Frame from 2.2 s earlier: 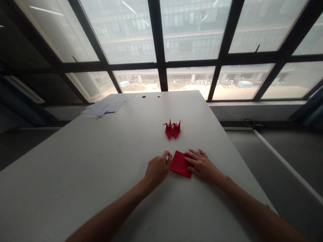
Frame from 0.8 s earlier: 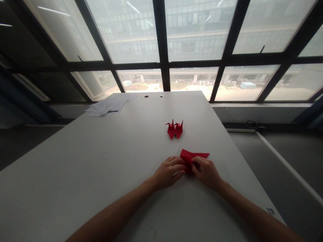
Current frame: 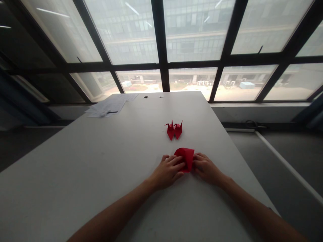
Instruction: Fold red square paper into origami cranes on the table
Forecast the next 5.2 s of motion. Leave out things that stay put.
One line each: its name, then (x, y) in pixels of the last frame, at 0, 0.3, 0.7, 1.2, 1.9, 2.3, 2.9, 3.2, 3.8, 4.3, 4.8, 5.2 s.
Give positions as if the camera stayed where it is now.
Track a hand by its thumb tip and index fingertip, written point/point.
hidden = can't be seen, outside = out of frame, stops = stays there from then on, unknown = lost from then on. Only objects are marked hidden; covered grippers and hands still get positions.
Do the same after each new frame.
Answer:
red origami paper: (186, 160) (181, 164) (180, 170) (182, 169) (183, 168) (186, 166) (183, 159) (183, 159) (185, 161) (185, 162) (185, 163) (182, 164)
left hand: (185, 174)/(187, 166) (176, 159)/(180, 158) (176, 162)/(179, 163) (179, 170)/(186, 165) (183, 177)/(188, 173) (186, 182)/(190, 175) (178, 168)/(181, 167) (180, 166)/(182, 168) (179, 166)/(182, 162) (182, 169)/(186, 158) (186, 181)/(186, 159) (168, 188)/(170, 167)
right hand: (195, 168)/(188, 168) (192, 169)/(186, 166) (193, 175)/(184, 173) (187, 181)/(184, 170) (191, 175)/(184, 171) (189, 179)/(185, 171) (190, 167)/(193, 145) (190, 167)/(185, 162) (193, 160)/(191, 154) (188, 172)/(184, 156) (185, 173)/(184, 156) (188, 166)/(189, 151)

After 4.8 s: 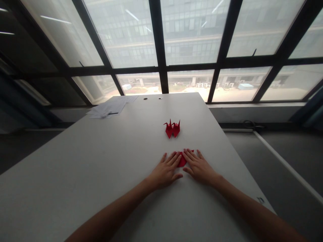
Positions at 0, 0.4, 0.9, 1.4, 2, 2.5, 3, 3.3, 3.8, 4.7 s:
red origami paper: (182, 159) (180, 160) (179, 158) (179, 157) (174, 158) (173, 157) (174, 155) (178, 150) stops
left hand: (183, 176)/(183, 156) (167, 183)/(168, 163) (167, 174)/(165, 157) (170, 174)/(174, 159) (168, 174)/(174, 159) unknown
right hand: (183, 169)/(182, 153) (185, 162)/(187, 149) (185, 162)/(187, 148) (188, 156)/(191, 144) (173, 165)/(176, 150) (176, 158)/(174, 147) (172, 161)/(174, 149) (174, 159)/(175, 148) (176, 158)/(177, 147) (179, 158)/(179, 148)

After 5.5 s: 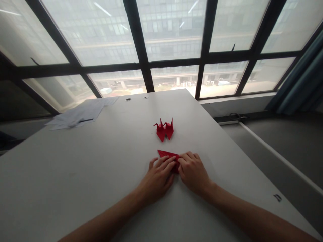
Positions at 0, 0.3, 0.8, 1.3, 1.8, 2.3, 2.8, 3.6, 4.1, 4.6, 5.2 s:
red origami paper: (175, 161) (175, 166) (173, 167) (173, 169) (174, 168) (173, 168) (174, 168) (176, 170) stops
left hand: (172, 174)/(178, 164) (171, 173)/(176, 168) (170, 174)/(174, 162) (168, 175)/(173, 160) (171, 181)/(177, 163) (171, 181)/(177, 163) (172, 181)/(177, 163) (172, 185)/(181, 170) stops
right hand: (180, 165)/(177, 165) (181, 165)/(177, 164) (178, 165)/(174, 163) (183, 159)/(178, 154) (182, 160)/(177, 158) (182, 159)/(177, 163) (181, 159)/(178, 164) (183, 159)/(177, 156) (180, 160)/(177, 154) (179, 161)/(178, 151) (175, 166)/(175, 151)

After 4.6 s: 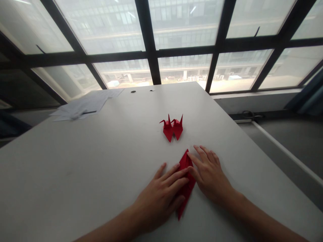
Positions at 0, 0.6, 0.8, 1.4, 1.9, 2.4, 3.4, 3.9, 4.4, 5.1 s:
red origami paper: (186, 180) (185, 181) (186, 181) (186, 180) (184, 179) (185, 180) (187, 181) (187, 182) (185, 181) (184, 170)
left hand: (180, 197)/(192, 181) (181, 199)/(193, 180) (181, 199)/(192, 183) (185, 204)/(193, 178) (174, 180)/(176, 168) (183, 199)/(190, 175) (184, 199)/(191, 175) (184, 199)/(192, 176) (186, 198)/(191, 176) (190, 210)/(192, 179)
right hand: (190, 166)/(188, 154) (185, 173)/(184, 153) (190, 164)/(191, 147) (193, 169)/(183, 158) (189, 173)/(182, 158) (190, 172)/(183, 160) (186, 171)/(182, 157) (183, 168)/(181, 151) (187, 166)/(178, 154) (190, 163)/(183, 150)

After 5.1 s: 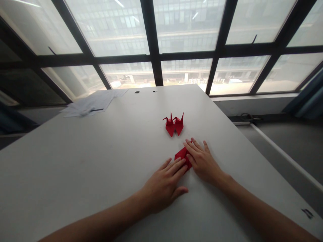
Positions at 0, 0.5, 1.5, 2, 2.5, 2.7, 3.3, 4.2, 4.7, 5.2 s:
left hand: (188, 191)/(191, 167) (177, 167)/(179, 167) (180, 174)/(182, 166) (179, 173)/(182, 165) (177, 166)/(182, 162) (176, 164)/(180, 161) (178, 162)/(182, 162) (179, 172)/(185, 154) (182, 177)/(184, 160) (176, 167)/(184, 156)
right hand: (189, 155)/(183, 144) (188, 157)/(183, 155) (189, 160)/(184, 157) (188, 165)/(185, 161) (187, 161)/(187, 162) (190, 159)/(189, 154) (191, 153)/(191, 144) (194, 148)/(193, 141) (188, 166)/(187, 164) (184, 159)/(185, 159)

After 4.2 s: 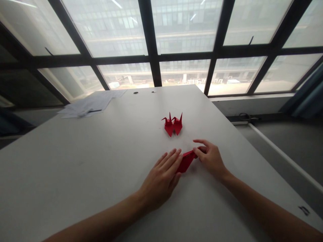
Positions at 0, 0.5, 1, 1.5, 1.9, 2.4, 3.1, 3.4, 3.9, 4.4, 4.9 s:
red origami paper: (185, 161) (182, 163) (181, 162) (182, 160) (182, 160) (180, 161) (184, 161) (184, 161) (187, 164) (184, 146) (157, 139)
left hand: (179, 172)/(185, 154) (181, 177)/(183, 160) (176, 167)/(184, 156) (178, 175)/(185, 161) (176, 175)/(184, 161) (181, 190)/(182, 165) (180, 179)/(189, 165) (180, 177)/(189, 166) (181, 177)/(187, 168) (177, 151)/(178, 145) (157, 140)/(158, 142)
right hand: (193, 148)/(192, 141) (187, 166)/(187, 164) (184, 159)/(184, 159) (186, 164)/(184, 148) (190, 160)/(198, 145) (180, 177)/(180, 154) (189, 158)/(186, 160) (190, 162)/(188, 159) (188, 162)/(184, 157) (188, 143)/(190, 139) (158, 138)/(159, 139)

